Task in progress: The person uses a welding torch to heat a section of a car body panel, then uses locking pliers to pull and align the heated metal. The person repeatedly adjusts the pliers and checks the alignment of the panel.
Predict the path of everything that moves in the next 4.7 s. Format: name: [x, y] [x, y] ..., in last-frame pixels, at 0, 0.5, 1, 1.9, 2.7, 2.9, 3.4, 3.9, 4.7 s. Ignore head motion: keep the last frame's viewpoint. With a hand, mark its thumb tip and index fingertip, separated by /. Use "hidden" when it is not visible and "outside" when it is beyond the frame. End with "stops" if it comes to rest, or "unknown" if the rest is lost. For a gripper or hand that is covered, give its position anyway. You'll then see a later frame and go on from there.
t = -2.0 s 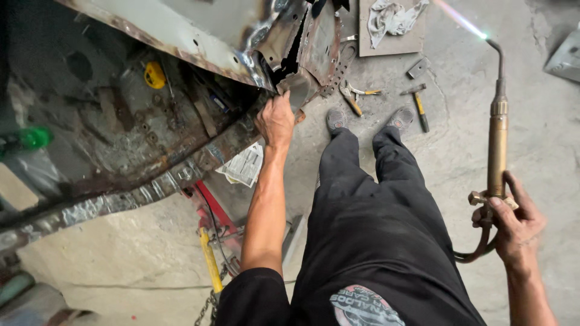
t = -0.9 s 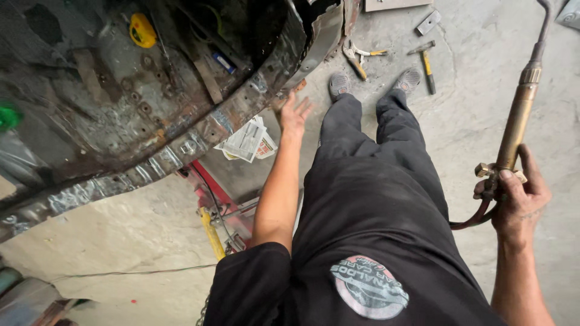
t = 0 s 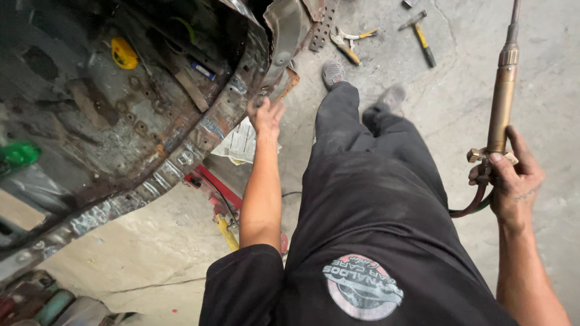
brass welding torch: [502, 92] [506, 113] [513, 121] [503, 118] [504, 111] [506, 109] [504, 115] [502, 113] [492, 112]
left hand: [268, 93]/[254, 92] [312, 132]/[307, 123] [320, 135]/[317, 127] [277, 1]/[218, 2] [296, 66]/[239, 53] [285, 24]/[231, 14] outside outside outside
right hand: [494, 155]/[507, 130] [499, 170]/[511, 146] [501, 175]/[513, 151] [493, 176]/[506, 150] [496, 171]/[508, 144] [497, 170]/[509, 143] [492, 174]/[507, 148] [491, 173]/[505, 147] [483, 172]/[495, 147]

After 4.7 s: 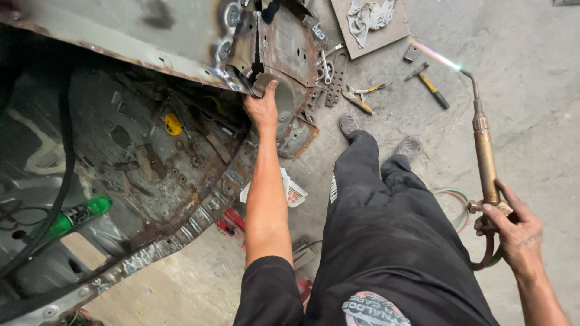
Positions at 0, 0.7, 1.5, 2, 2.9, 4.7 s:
brass welding torch: [483, 150] [480, 151] [476, 151] [471, 153] [449, 192] hidden
left hand: [275, 80]/[259, 78] [278, 81]/[257, 79] [282, 90]/[256, 85] [279, 92]/[260, 91] [291, 113]/[299, 94] [294, 104]/[294, 89]
right hand: [486, 207]/[496, 182] [484, 207]/[494, 182] [480, 208]/[490, 182] [476, 209]/[484, 184] [438, 238]/[447, 223] unknown

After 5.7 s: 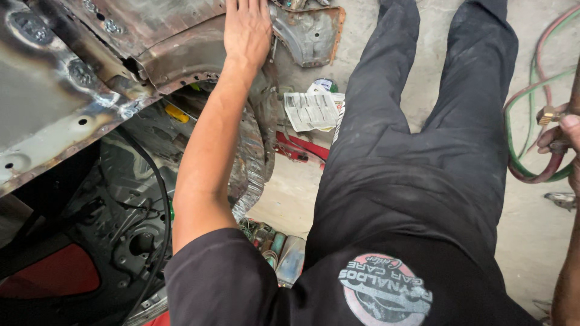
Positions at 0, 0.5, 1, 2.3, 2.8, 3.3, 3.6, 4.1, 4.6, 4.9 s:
brass welding torch: [575, 95] outside outside outside outside outside outside stops
left hand: [261, 20]/outside [277, 37]/[273, 12] [511, 68]/[520, 56] [377, 62]/[372, 48] [366, 61]/[363, 51] [378, 61]/[376, 54] [395, 71]/[388, 60] [313, 105]/[317, 98] [269, 76]/[266, 70] [265, 69]/[264, 62]
right hand: [564, 121]/[551, 120] [560, 108]/outside [567, 61]/outside outside unknown

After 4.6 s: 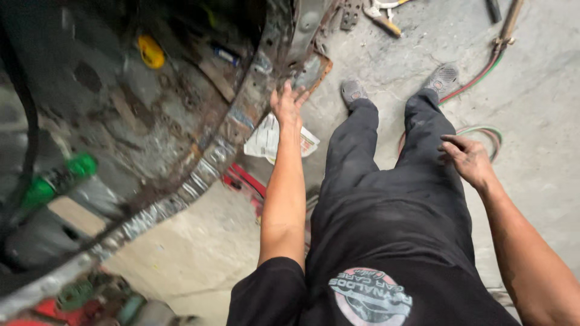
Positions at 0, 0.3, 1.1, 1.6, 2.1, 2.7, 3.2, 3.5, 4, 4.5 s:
left hand: [287, 75]/[275, 73] [290, 65]/[279, 63] [278, 67]/[273, 71] [280, 76]/[274, 78] [282, 80]/[281, 80] [280, 79]/[279, 82] [299, 77]/[294, 79] [305, 2]/outside [296, 9]/[273, 13] [289, 13]/[270, 20]
right hand: [444, 140]/[440, 134] [414, 125]/[410, 118] [375, 43]/[376, 16] outside [315, 12]/outside [315, 22]/outside [324, 26]/outside [323, 31]/outside [319, 35]/outside [316, 39]/outside

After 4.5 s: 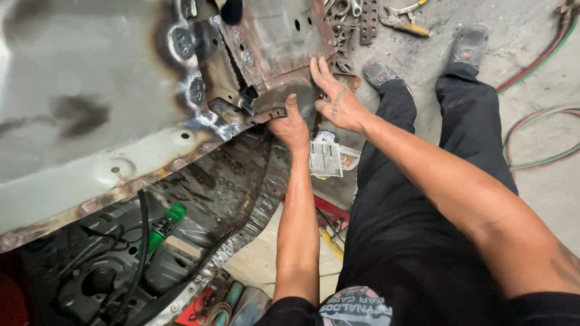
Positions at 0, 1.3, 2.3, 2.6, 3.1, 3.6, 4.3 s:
yellow-handled locking pliers: [402, 18] [414, 34] [349, 161] [316, 156] [313, 144] [297, 149] [297, 148]
left hand: [293, 95]/[281, 98] [262, 178]/[259, 183] [296, 90]/[282, 89] [299, 89]/[280, 89] [311, 82]/[289, 85] [320, 103]/[300, 103] [320, 115]/[303, 114]
right hand: [323, 107]/[315, 60] [414, 47]/[423, 23] [374, 196]/[341, 172] [339, 193]/[306, 168] [329, 187]/[296, 159] [299, 196]/[274, 156] [290, 193]/[269, 167]

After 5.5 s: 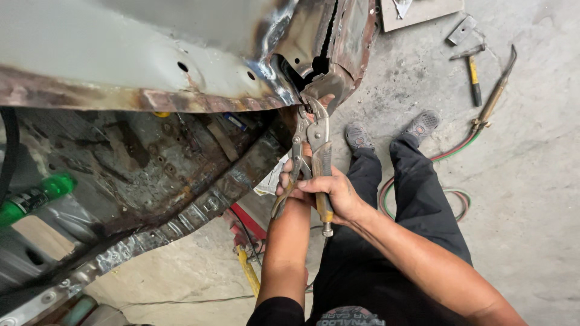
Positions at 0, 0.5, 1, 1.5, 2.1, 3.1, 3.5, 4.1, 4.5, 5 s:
yellow-handled locking pliers: [312, 152] [315, 150] [317, 147] [313, 143] [311, 137] [312, 138] [312, 139] [312, 144] stops
left hand: [319, 136]/[302, 127] [326, 109]/[310, 101] [319, 88]/[308, 81] [275, 207]/[280, 195] [336, 200]/[338, 201] [325, 204]/[344, 208] [319, 204]/[345, 213] [319, 203]/[339, 217] [322, 209]/[342, 215] [316, 209]/[341, 219]
right hand: [303, 186]/[286, 167] [310, 187]/[291, 165] [310, 167]/[295, 162] [306, 163]/[288, 157] [303, 158]/[284, 153] [305, 163]/[284, 155] [305, 164]/[286, 159] [306, 171]/[287, 164] [302, 168]/[288, 165] [303, 174]/[289, 170]

